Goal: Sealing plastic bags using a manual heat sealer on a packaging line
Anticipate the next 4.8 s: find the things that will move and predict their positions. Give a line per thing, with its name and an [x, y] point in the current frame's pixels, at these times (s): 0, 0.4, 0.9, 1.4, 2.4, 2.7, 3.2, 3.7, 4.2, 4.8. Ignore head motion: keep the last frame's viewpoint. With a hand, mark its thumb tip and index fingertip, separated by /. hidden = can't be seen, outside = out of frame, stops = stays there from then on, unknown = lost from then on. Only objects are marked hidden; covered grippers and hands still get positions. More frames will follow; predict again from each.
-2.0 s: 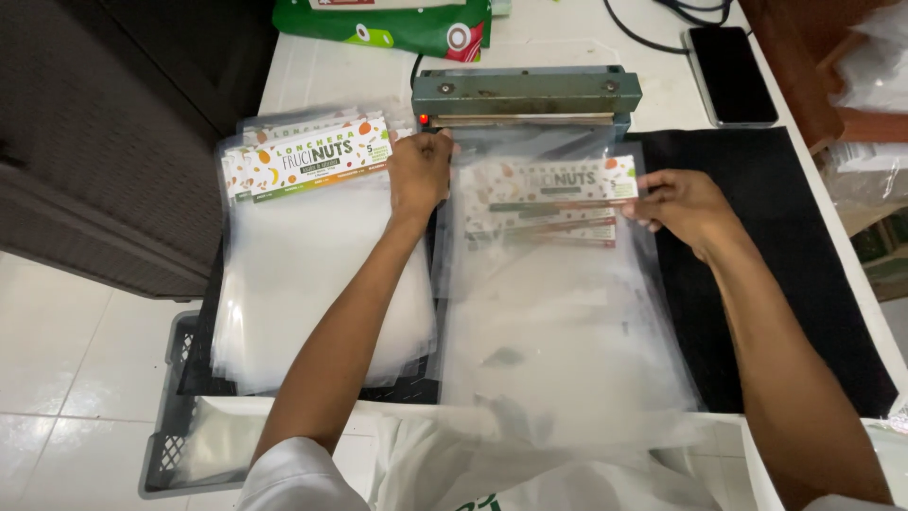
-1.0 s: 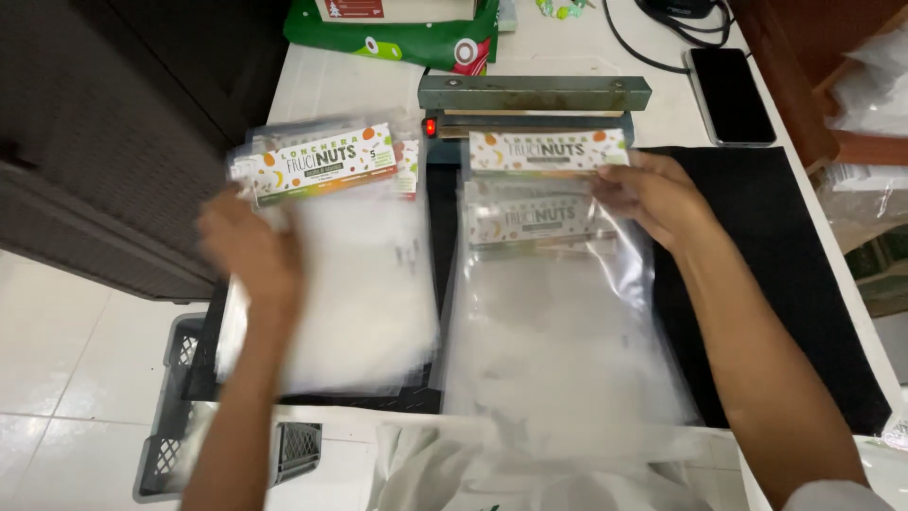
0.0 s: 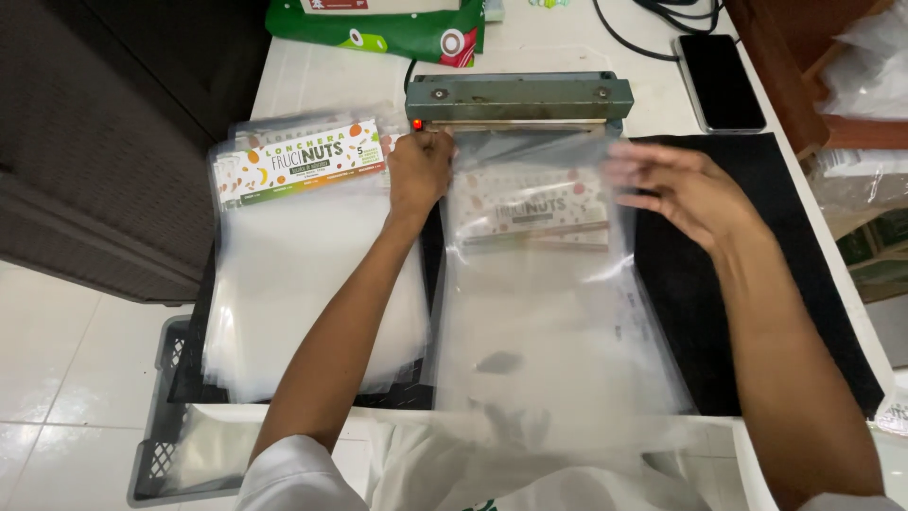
clear FruciNuts plastic bag: [539, 258] [540, 257] [444, 262] [321, 259] [321, 259] [321, 259] hidden hidden hidden hidden
clear FruciNuts plastic bag: [548, 305] [551, 304] [593, 284] [547, 270] [537, 262] [538, 261] [413, 261] [322, 253] stops
clear FruciNuts plastic bag: hidden hidden hidden hidden [543, 313] [547, 315] [556, 309] [545, 276] [535, 256] [538, 256]
left hand: [448, 138]/[457, 154] [447, 134]/[455, 155] [374, 197]/[378, 200] [335, 173]/[348, 173] [444, 138]/[453, 154] [442, 139]/[452, 158] [348, 200]/[353, 207] [361, 189]/[334, 176] [443, 140]/[446, 160] [446, 132]/[453, 146]
right hand: [628, 174]/[611, 152] [601, 217]/[622, 182] [655, 187]/[661, 170] [598, 150]/[601, 146] [606, 162]/[601, 154] [599, 228]/[631, 196] [621, 220]/[632, 212] [599, 173]/[606, 158] [583, 130]/[582, 139] [628, 176]/[621, 161]

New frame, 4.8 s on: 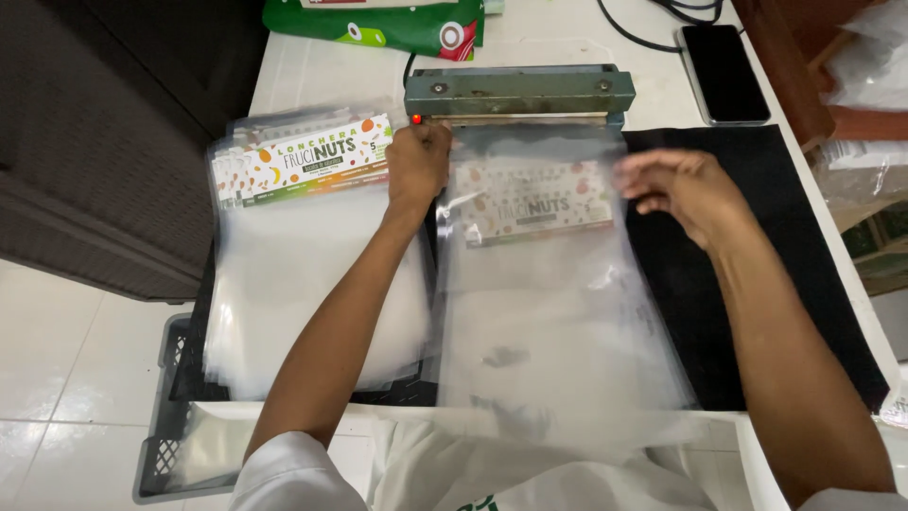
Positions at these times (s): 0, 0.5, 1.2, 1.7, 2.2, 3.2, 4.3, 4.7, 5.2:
clear FruciNuts plastic bag: [539, 255] [540, 265] [337, 266] [323, 281] [323, 281] [323, 281] hidden hidden hidden
clear FruciNuts plastic bag: [550, 298] [563, 297] [602, 285] [540, 262] [537, 257] [537, 268] [322, 283] stops
clear FruciNuts plastic bag: hidden hidden hidden hidden hidden [577, 284] [538, 258] stops
left hand: [446, 130]/[452, 145] [459, 152]/[460, 164] [268, 234]/[232, 238] [446, 166]/[450, 185] [435, 136]/[442, 153] [450, 166]/[443, 174] [444, 140]/[446, 156] stops
right hand: [630, 174]/[623, 159] [628, 214]/[634, 191] [668, 185]/[671, 172] [593, 133]/[590, 139] [590, 132]/[592, 139] [631, 184]/[634, 178] [586, 129]/[586, 138] [608, 146]/[601, 144] [599, 200]/[618, 197]

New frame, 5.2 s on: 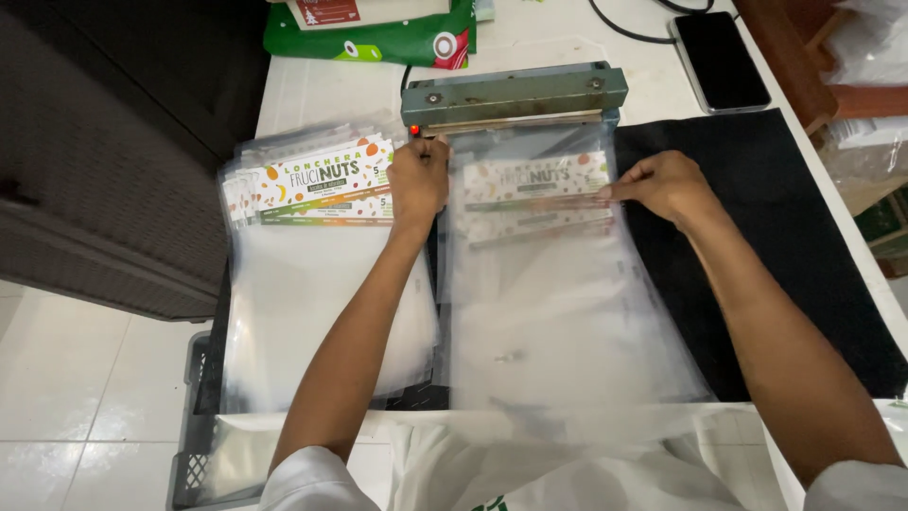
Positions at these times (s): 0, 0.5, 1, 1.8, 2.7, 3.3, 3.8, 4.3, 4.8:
clear FruciNuts plastic bag: [542, 258] [541, 261] [347, 264] [339, 263] [339, 263] [339, 263] hidden hidden hidden
clear FruciNuts plastic bag: [553, 291] [576, 278] [576, 269] [541, 249] [544, 252] [489, 264] [342, 255] stops
clear FruciNuts plastic bag: hidden hidden hidden hidden [556, 287] [618, 268] [562, 262] [541, 250] [542, 256]
left hand: [439, 139]/[446, 154] [435, 157]/[437, 183] [278, 230]/[256, 232] [436, 137]/[443, 154] [443, 139]/[446, 155] [414, 194]/[411, 220] [359, 204]/[335, 204] [445, 138]/[447, 152] [453, 142]/[455, 155]
right hand: [600, 192]/[620, 189] [630, 175]/[641, 178] [630, 166]/[624, 164] [577, 116]/[577, 130] [612, 193]/[620, 152] [643, 162]/[660, 157] [600, 144]/[606, 139] [577, 122]/[577, 130] [619, 193]/[613, 154]

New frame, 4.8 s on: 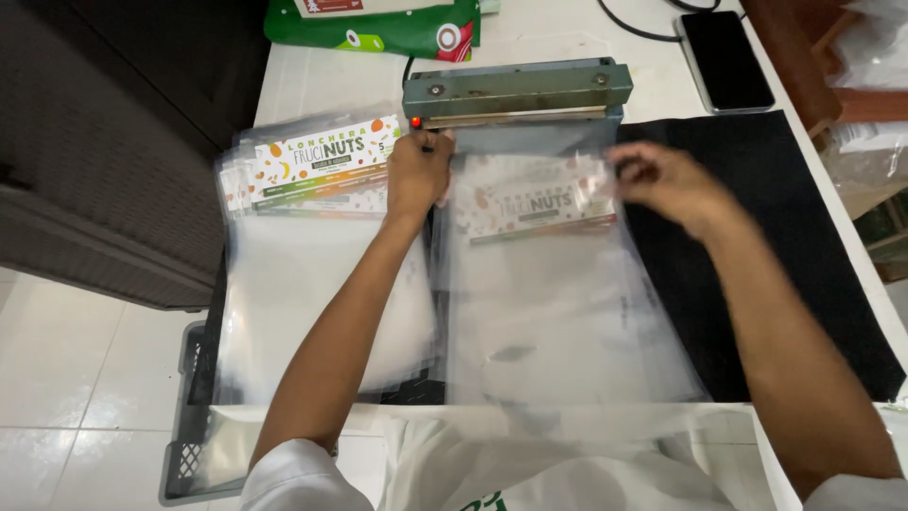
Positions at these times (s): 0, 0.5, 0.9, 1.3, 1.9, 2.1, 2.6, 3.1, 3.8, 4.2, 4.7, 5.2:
clear FruciNuts plastic bag: [539, 255] [541, 257] [481, 256] [343, 253] [334, 255] [334, 255] [334, 255] [334, 255] hidden hidden hidden hidden
clear FruciNuts plastic bag: [553, 291] [586, 284] [621, 269] [553, 261] [537, 251] [537, 249] [540, 253] [540, 253] [351, 264] [330, 271] stops
clear FruciNuts plastic bag: hidden hidden hidden hidden hidden hidden [548, 298] [560, 295] [603, 268] [533, 256] stops
left hand: [451, 139]/[454, 152] [457, 156]/[460, 166] [401, 187]/[399, 201] [280, 220]/[238, 213] [445, 136]/[448, 149] [445, 134]/[450, 147] [444, 133]/[451, 148] [445, 134]/[450, 148] [278, 221]/[276, 237] [427, 169]/[423, 180] [439, 132]/[443, 147] [444, 128]/[452, 142]
right hand: [618, 195]/[613, 155] [623, 191]/[638, 190] [651, 178]/[660, 172] [594, 154]/[593, 144] [579, 117]/[579, 127] [582, 110]/[580, 123] [614, 156]/[602, 138] [625, 197]/[634, 190] [649, 167]/[643, 164] [578, 131]/[578, 133] [578, 111]/[579, 126] [609, 139]/[601, 136]

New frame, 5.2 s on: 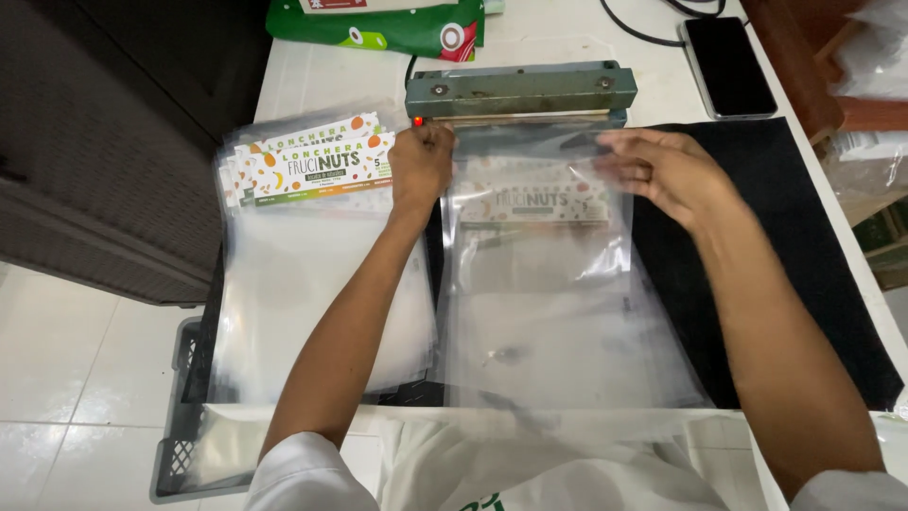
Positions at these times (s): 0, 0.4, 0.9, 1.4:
clear FruciNuts plastic bag: [536, 255] [538, 256] [536, 264] [347, 269]
clear FruciNuts plastic bag: [542, 298] [546, 299] [576, 293] [602, 266]
left hand: [448, 129]/[455, 142] [447, 132]/[454, 142] [447, 155]/[453, 180] [263, 221]/[257, 233]
right hand: [615, 144]/[606, 141] [603, 197]/[618, 194] [623, 202]/[633, 193] [646, 167]/[664, 147]

